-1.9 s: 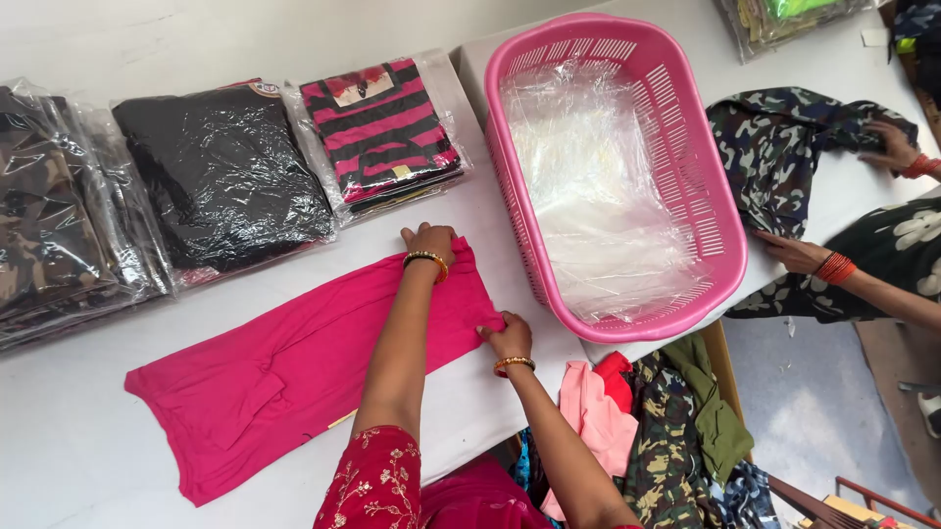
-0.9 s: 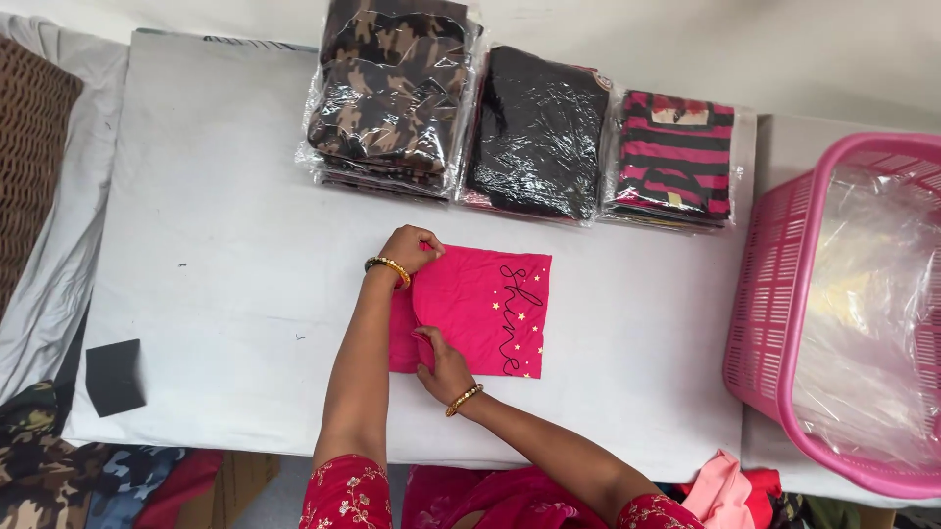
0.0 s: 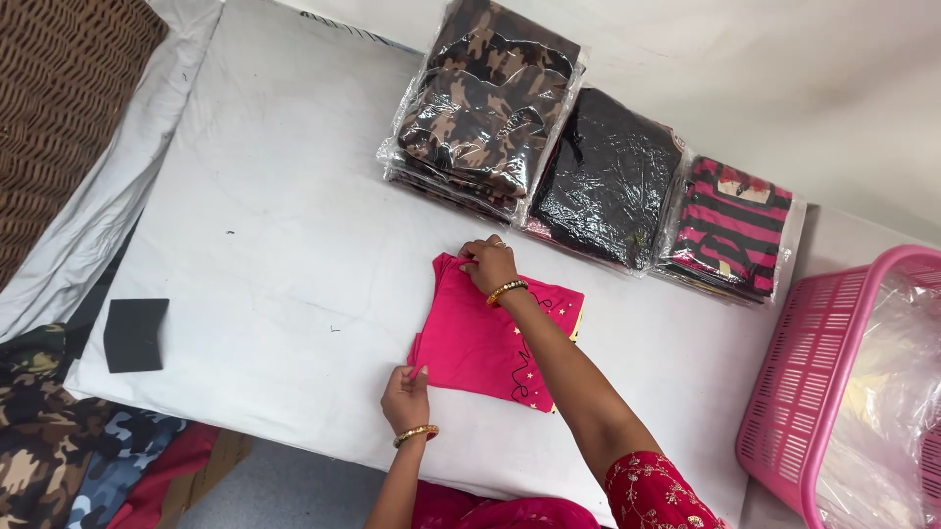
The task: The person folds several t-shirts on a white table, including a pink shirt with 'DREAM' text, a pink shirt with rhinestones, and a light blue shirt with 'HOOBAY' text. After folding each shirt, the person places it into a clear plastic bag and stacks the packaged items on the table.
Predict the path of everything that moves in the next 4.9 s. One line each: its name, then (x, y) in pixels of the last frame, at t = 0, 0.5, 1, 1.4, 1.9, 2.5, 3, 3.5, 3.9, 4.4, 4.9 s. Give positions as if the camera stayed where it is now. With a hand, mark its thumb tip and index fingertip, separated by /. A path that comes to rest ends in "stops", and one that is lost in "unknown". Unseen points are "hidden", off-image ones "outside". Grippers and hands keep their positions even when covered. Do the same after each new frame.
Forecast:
pink DREAM t-shirt: (493, 335) (493, 336) (615, 294) (576, 355) (548, 366) (550, 369) (562, 370) (550, 371) (535, 358) (548, 345) (548, 345)
left hand: (425, 367)/(416, 371) (437, 368)/(418, 355) (558, 296)/(560, 285) (511, 409)/(528, 407) (513, 289)/(513, 276) (519, 284)/(514, 273) (558, 304)/(562, 280) (555, 323)/(546, 285) (555, 344)/(555, 307) (520, 372)/(511, 334) (569, 387)/(561, 348)
right hand: (462, 265)/(462, 255) (480, 278)/(467, 266) (704, 289)/(714, 281) (646, 431)/(639, 426) (632, 319)/(635, 308) (632, 308)/(640, 304) (610, 317)/(630, 292) (591, 328)/(618, 300) (573, 348)/(589, 318) (896, 422)/(920, 403) (907, 426)/(905, 426)

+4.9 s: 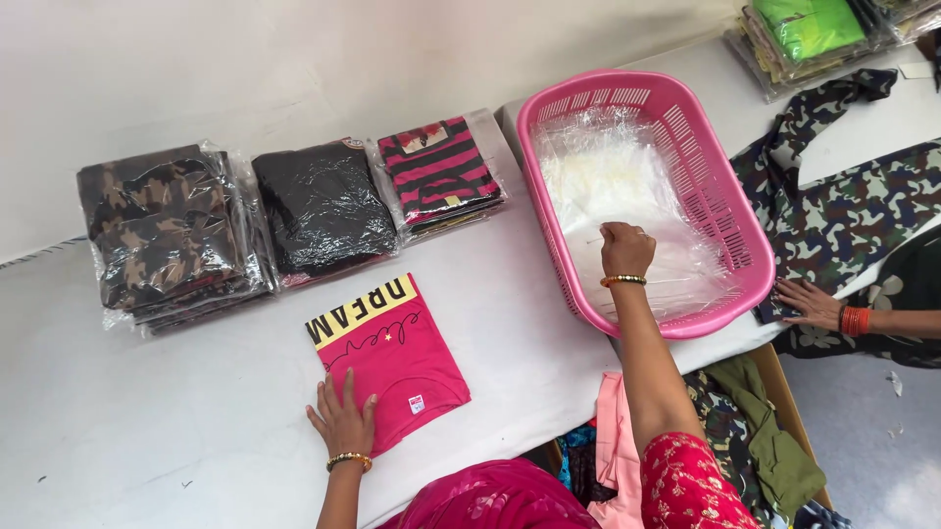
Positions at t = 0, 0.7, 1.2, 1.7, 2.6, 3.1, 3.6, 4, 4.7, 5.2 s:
pink DREAM t-shirt: (390, 361) (390, 361) (390, 361) (384, 362) (388, 326) (408, 334) (416, 329) (417, 322) (348, 433) (368, 443)
clear plastic bag: (625, 242) (333, 347) (280, 391) (203, 429) (203, 429) (191, 419) (105, 442) (274, 412) (317, 455) (350, 448)
left hand: (375, 394)/(348, 370) (277, 391)/(288, 375) (239, 421)/(214, 415) (341, 428)/(323, 413) (413, 375)/(395, 351) (276, 448)/(273, 402) (148, 440)/(148, 423) (348, 418)/(371, 406) (243, 361)/(231, 389) (289, 432)/(280, 457)
right hand: (604, 228)/(606, 228) (391, 409)/(370, 402) (424, 348)/(420, 325) (406, 360)/(420, 349) (374, 352)/(377, 330) (396, 347)/(390, 324) (400, 345)/(395, 320) (403, 341)/(394, 312) (369, 435)/(333, 418) (406, 428)/(389, 418)

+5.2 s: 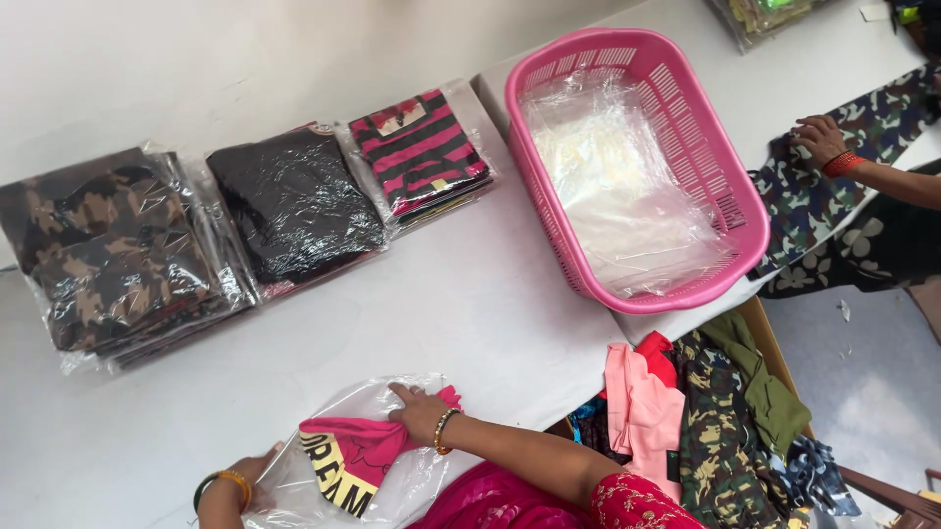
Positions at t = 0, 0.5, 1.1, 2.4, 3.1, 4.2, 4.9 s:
pink DREAM t-shirt: (368, 445) (368, 443) (390, 363) (337, 356) (431, 318) (423, 353) (436, 376)
clear plastic bag: (353, 456) (352, 450) (354, 372) (345, 378) (339, 386) (326, 380) (342, 372)
left hand: (282, 448)/(275, 475) (303, 439)/(291, 426) (292, 357)/(277, 353) (304, 370)/(291, 373) (364, 412)/(331, 392) (403, 416)/(412, 398) (385, 423)/(389, 364)
right hand: (410, 427)/(391, 419) (409, 430)/(392, 422) (429, 350)/(423, 348) (331, 386)/(327, 337) (439, 318)/(429, 290) (432, 357)/(411, 335) (417, 389)/(392, 388)

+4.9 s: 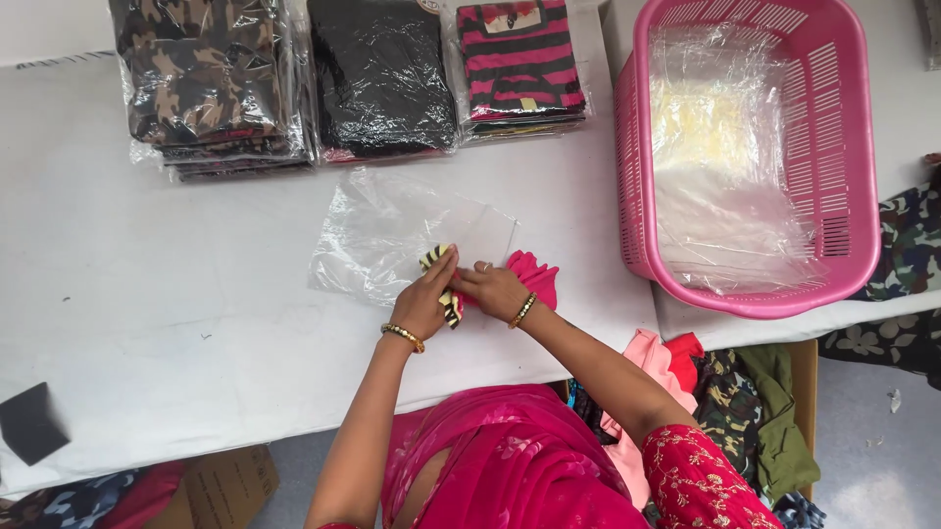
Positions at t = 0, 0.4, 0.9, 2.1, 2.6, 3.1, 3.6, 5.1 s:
pink DREAM t-shirt: (493, 285) (469, 253) (464, 258) (427, 263) (420, 260) (418, 257) (408, 259) (390, 262)
clear plastic bag: (412, 242) (431, 218) (421, 222) (413, 249) (410, 254) (407, 254) (402, 256) (393, 269)
left hand: (433, 304)/(457, 252) (474, 307)/(511, 269) (466, 308)/(449, 298) (469, 344)/(462, 336) (459, 349)/(462, 349) (457, 348)/(461, 351) (456, 348)/(459, 350) (459, 356)/(463, 353)
right hand: (470, 290)/(449, 278) (449, 257)/(443, 226) (457, 262)/(443, 229) (444, 336)/(431, 317) (432, 292)/(425, 248) (377, 290)/(360, 272) (362, 292)/(338, 270) (394, 326)/(362, 307)

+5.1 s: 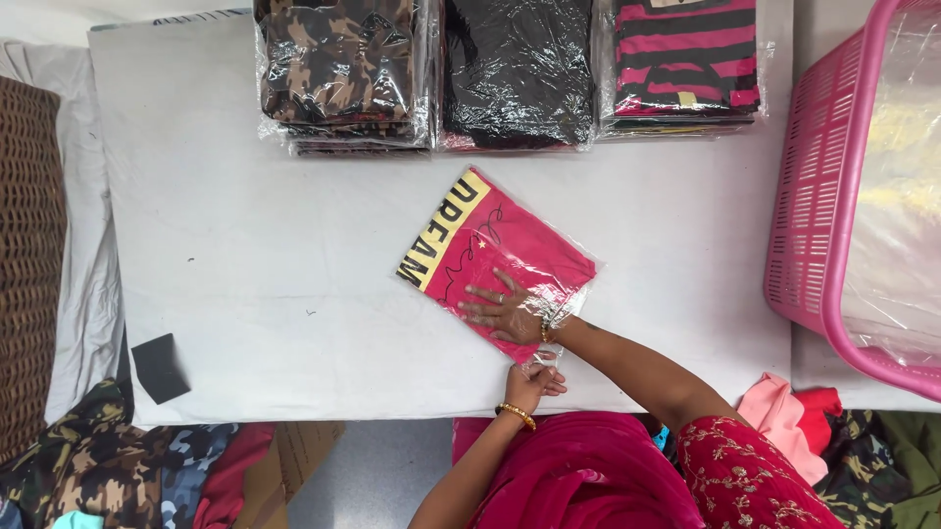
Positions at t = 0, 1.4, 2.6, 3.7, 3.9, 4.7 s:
left hand: (552, 366)/(555, 362) (551, 387)/(548, 398) (511, 371)/(509, 365) (494, 357)/(490, 356) (480, 343)/(476, 345) (484, 342)/(477, 340)
right hand: (492, 333)/(462, 310) (558, 305)/(544, 273) (591, 328)/(580, 322) (620, 315)/(597, 308) (590, 302)/(594, 297) (576, 295)/(579, 288)

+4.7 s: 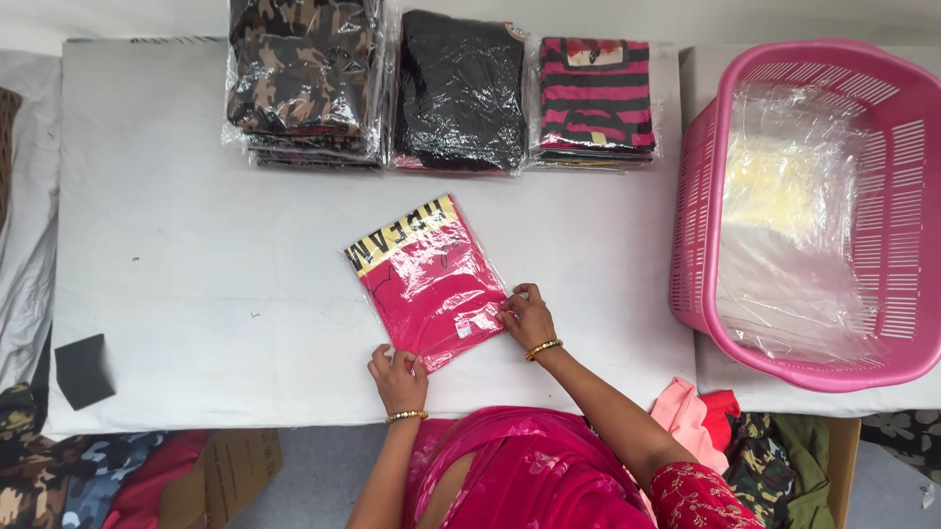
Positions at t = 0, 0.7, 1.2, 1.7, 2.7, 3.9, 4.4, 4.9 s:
pink DREAM t-shirt: (431, 284) (485, 275) (525, 121) (480, 43) (456, 74) (470, 69) stops
clear plastic bag: (431, 284) (485, 275) (525, 121) (480, 43) (456, 74) (470, 69) stops
left hand: (416, 359)/(409, 357) (418, 298)/(383, 244) (437, 138)/(441, 126) (422, 96)/(427, 91) (432, 129)/(445, 125) (462, 174)/(440, 140) (447, 300)/(433, 266) (364, 331)/(342, 303)
right hand: (501, 314)/(504, 307) (551, 282)/(561, 236) (617, 113)/(612, 99) (537, 119)/(531, 112) (495, 148)/(494, 113) (513, 240)/(500, 211) (690, 215)/(696, 197) (539, 299)/(540, 246)

